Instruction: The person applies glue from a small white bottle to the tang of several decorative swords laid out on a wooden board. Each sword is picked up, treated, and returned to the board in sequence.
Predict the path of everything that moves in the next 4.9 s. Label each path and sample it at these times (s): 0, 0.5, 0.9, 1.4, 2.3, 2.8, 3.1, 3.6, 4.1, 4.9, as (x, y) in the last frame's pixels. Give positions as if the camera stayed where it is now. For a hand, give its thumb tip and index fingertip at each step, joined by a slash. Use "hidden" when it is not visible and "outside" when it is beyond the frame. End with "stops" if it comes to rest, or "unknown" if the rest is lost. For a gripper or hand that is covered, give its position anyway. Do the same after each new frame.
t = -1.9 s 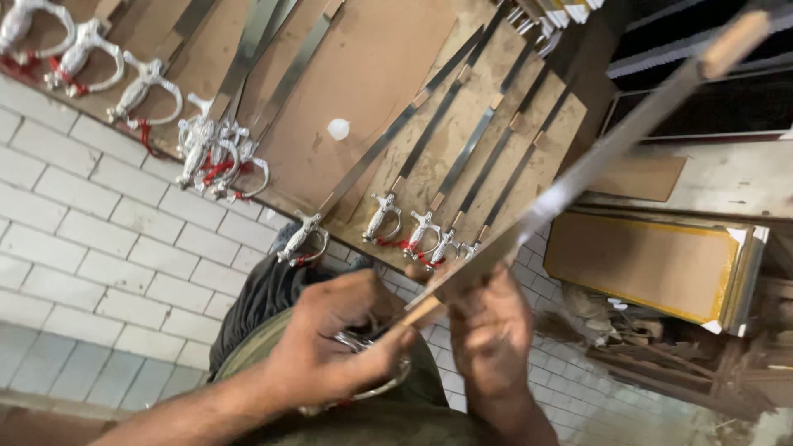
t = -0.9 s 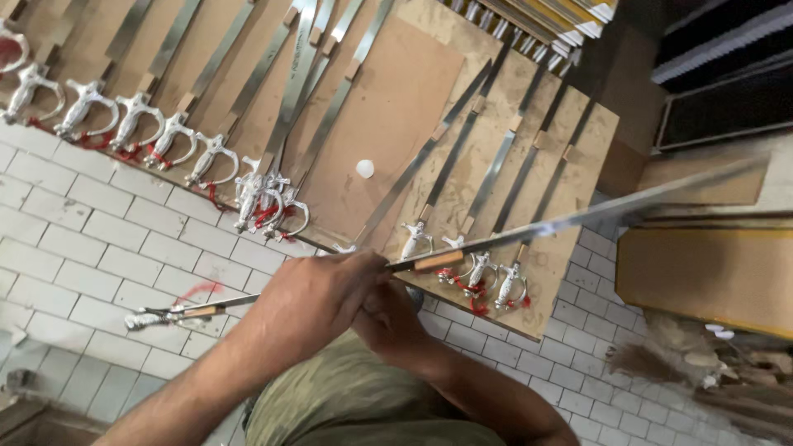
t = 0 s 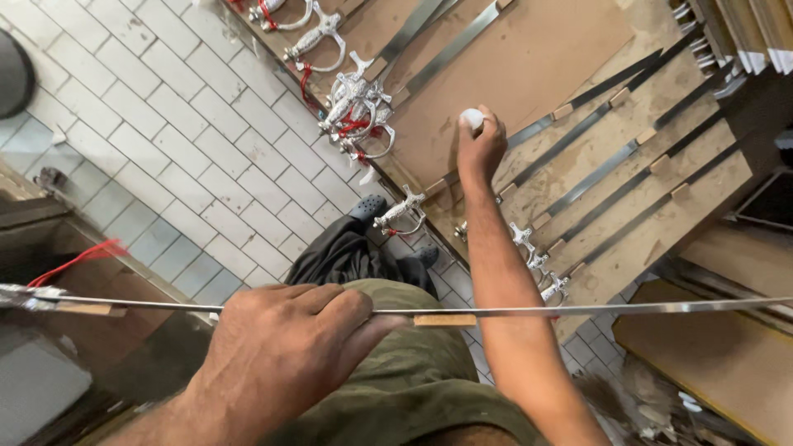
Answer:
small white glue bottle: (472, 120) (583, 215) outside (617, 430) (674, 422) (611, 389) (632, 397) (647, 429) (547, 380) (629, 382)
silver-hilted sword with red tassel: (372, 312) (389, 311) (433, 310) (447, 324) (444, 284) (455, 306) (460, 314) (478, 304) (487, 303) (451, 321)
left hand: (392, 327)/(338, 331) (419, 320)/(360, 316) (472, 325)/(426, 299) (501, 348)/(441, 330) (495, 305)/(456, 292) (511, 315)/(442, 344) (508, 315)/(447, 342) (513, 303)/(480, 343) (511, 318)/(497, 349) (480, 337)/(447, 359)
right hand: (457, 103)/(484, 87) (580, 207)/(582, 199) outside (609, 436)/(681, 428) outside/(748, 422) (612, 411)/(680, 382) (615, 401)/(703, 384) (631, 412)/(703, 434) (528, 383)/(557, 402) (649, 406)/(709, 384)

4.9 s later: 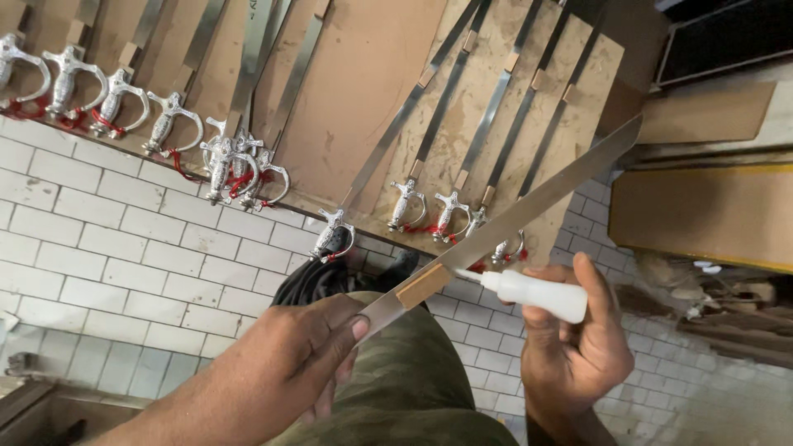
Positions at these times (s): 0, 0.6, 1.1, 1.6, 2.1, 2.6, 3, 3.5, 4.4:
small white glue bottle: (539, 294) (598, 302) (608, 398) (616, 376) (617, 325) (607, 311) (689, 333) (714, 328) (705, 396)
silver-hilted sword with red tassel: (372, 317) (299, 156) (372, 84) (379, 69) stops
silver-hilted sword with red tassel: (302, 62) (302, 62) (302, 62) (302, 62) (312, 49) (316, 47) (457, 217) (483, 306) (496, 357)
left hand: (361, 325)/(348, 359) (328, 129)/(334, 147) (410, 35)/(412, 43) outside (301, 94)/(289, 78) (307, 94)/(293, 89) (385, 258)/(368, 240) (480, 349)/(451, 307) (572, 384)/(537, 376)
right hand: (530, 311)/(576, 264) (614, 315)/(624, 289) (637, 413)/(629, 392) (642, 371)/(594, 377) (633, 349)/(627, 325) (629, 333)/(621, 300) (711, 363)/(705, 306) (742, 358)/(730, 310) (713, 425)/(730, 383)

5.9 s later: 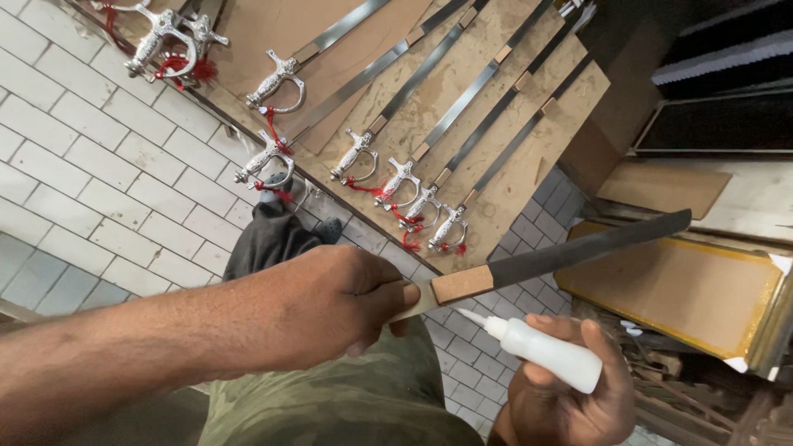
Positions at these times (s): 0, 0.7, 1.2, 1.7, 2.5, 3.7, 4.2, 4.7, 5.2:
small white glue bottle: (545, 353) (583, 338) (569, 351) (484, 354) (560, 310) (284, 201) (198, 166) (291, 147) (225, 158)
silver-hilted sword with red tassel: (390, 304) (382, 308) (387, 302) (416, 272) (339, 120) (305, 1) outside outside outside
left hand: (422, 288)/(392, 342) (401, 301)/(381, 319) (405, 299)/(399, 307) (426, 274)/(418, 300) (368, 61)/(378, 90) (24, 153)/(76, 120) outside outside/(87, 92) outside/(78, 45)
right hand: (536, 366)/(590, 331) (576, 356)/(631, 323) (562, 356)/(611, 336) (470, 359)/(515, 371) (549, 332)/(590, 312) (261, 219)/(374, 153) (162, 176)/(283, 135) (250, 157)/(371, 120) (185, 163)/(313, 133)

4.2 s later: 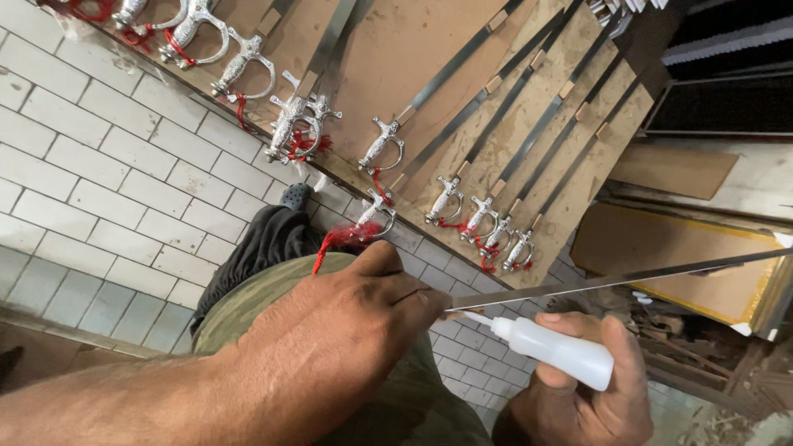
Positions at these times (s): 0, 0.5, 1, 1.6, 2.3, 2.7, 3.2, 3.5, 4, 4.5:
small white glue bottle: (554, 352) (606, 331) (556, 337) (604, 344) (596, 364) (616, 354) (624, 346) (642, 373) (674, 385) (676, 366)
silver-hilted sword with red tassel: (657, 273) (665, 244) (629, 216) (631, 228) (691, 212) (709, 206) (483, 61) (456, 36) (529, 101) (542, 118)
left hand: (388, 354)/(434, 303) (425, 346)/(442, 291) (477, 331)/(482, 286) (443, 341)/(460, 295) (459, 315)/(448, 312) (450, 303)/(440, 301) (407, 148)/(398, 145) (420, 103)/(411, 105) (503, 160)/(499, 154) (525, 176)/(512, 172)
right hand: (552, 371)/(614, 332) (619, 362)/(651, 305) (560, 358)/(603, 310) (610, 368)/(655, 329) (599, 376)/(671, 362) (630, 384)/(670, 345) (639, 369)/(648, 344) (652, 388)/(663, 371) (690, 404)/(690, 388) (694, 379)/(692, 366)

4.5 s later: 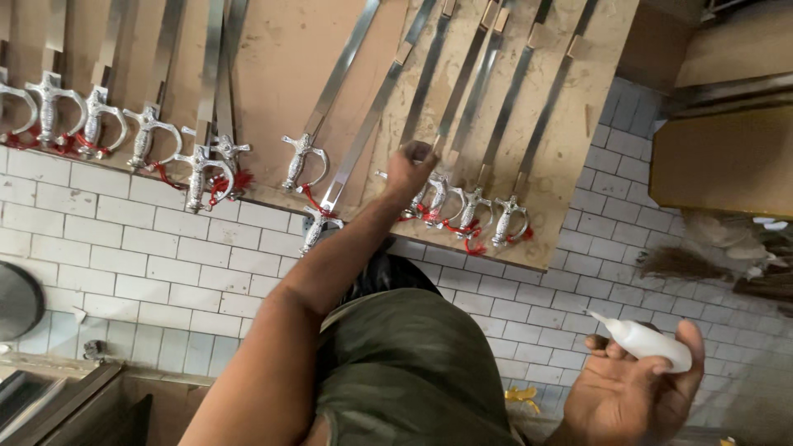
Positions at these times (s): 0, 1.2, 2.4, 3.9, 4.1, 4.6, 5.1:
small white glue bottle: (647, 344) (660, 318) (519, 317) (406, 429) (394, 419) (320, 405) (310, 423)
silver-hilted sword with red tassel: (375, 111) (375, 111) (467, 81) (466, 331) (472, 298) (507, 160) (497, 200)
left hand: (446, 145)/(436, 144) (344, 221)/(310, 203) (277, 268)/(277, 246) (115, 409)/(131, 382) (110, 406)/(152, 365) (133, 347)/(186, 373) (128, 365)/(176, 387)
right hand: (667, 362)/(676, 341) (678, 332)/(689, 308) (531, 354)/(560, 293) outside/(474, 431) outside/(461, 408) outside/(381, 371) outside/(379, 409)

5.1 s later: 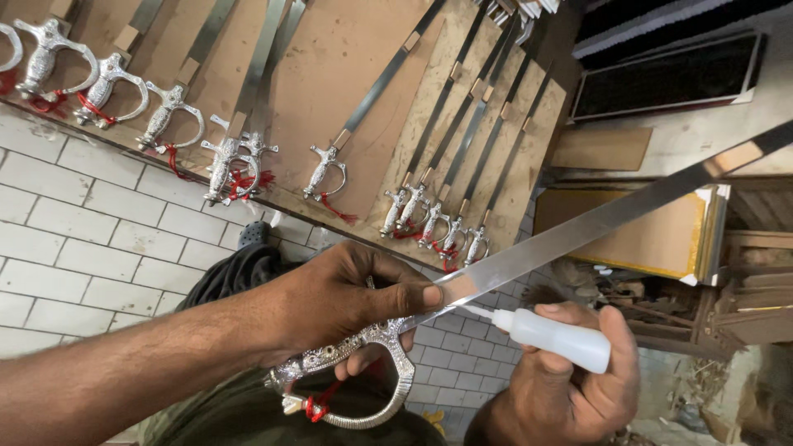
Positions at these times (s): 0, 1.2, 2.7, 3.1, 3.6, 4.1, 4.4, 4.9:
small white glue bottle: (553, 338) (545, 386) (485, 386) (485, 370) (582, 320) (607, 312) (615, 307) (612, 306)
silver-hilted sword with red tassel: (384, 79) (384, 79) (384, 79) (384, 79) (384, 79) (384, 79) (388, 80) (408, 91)
silver-hilted sword with red tassel: (626, 208) (646, 235) (545, 136) (530, 125) (440, 87) (429, 101) stops
left hand: (435, 295)/(433, 323) (401, 338)/(405, 314) (447, 340)/(458, 274) (451, 318)/(458, 248) (415, 193)/(407, 166) (394, 160)/(383, 147) (360, 161)/(349, 123) (402, 152)/(396, 162)
right hand: (557, 356)/(608, 320) (530, 404)/(609, 388) (516, 414)/(505, 361) (515, 400)/(513, 369) (580, 330)/(599, 318) (609, 323)/(619, 313) (621, 315)/(622, 305) (617, 313)/(622, 302)

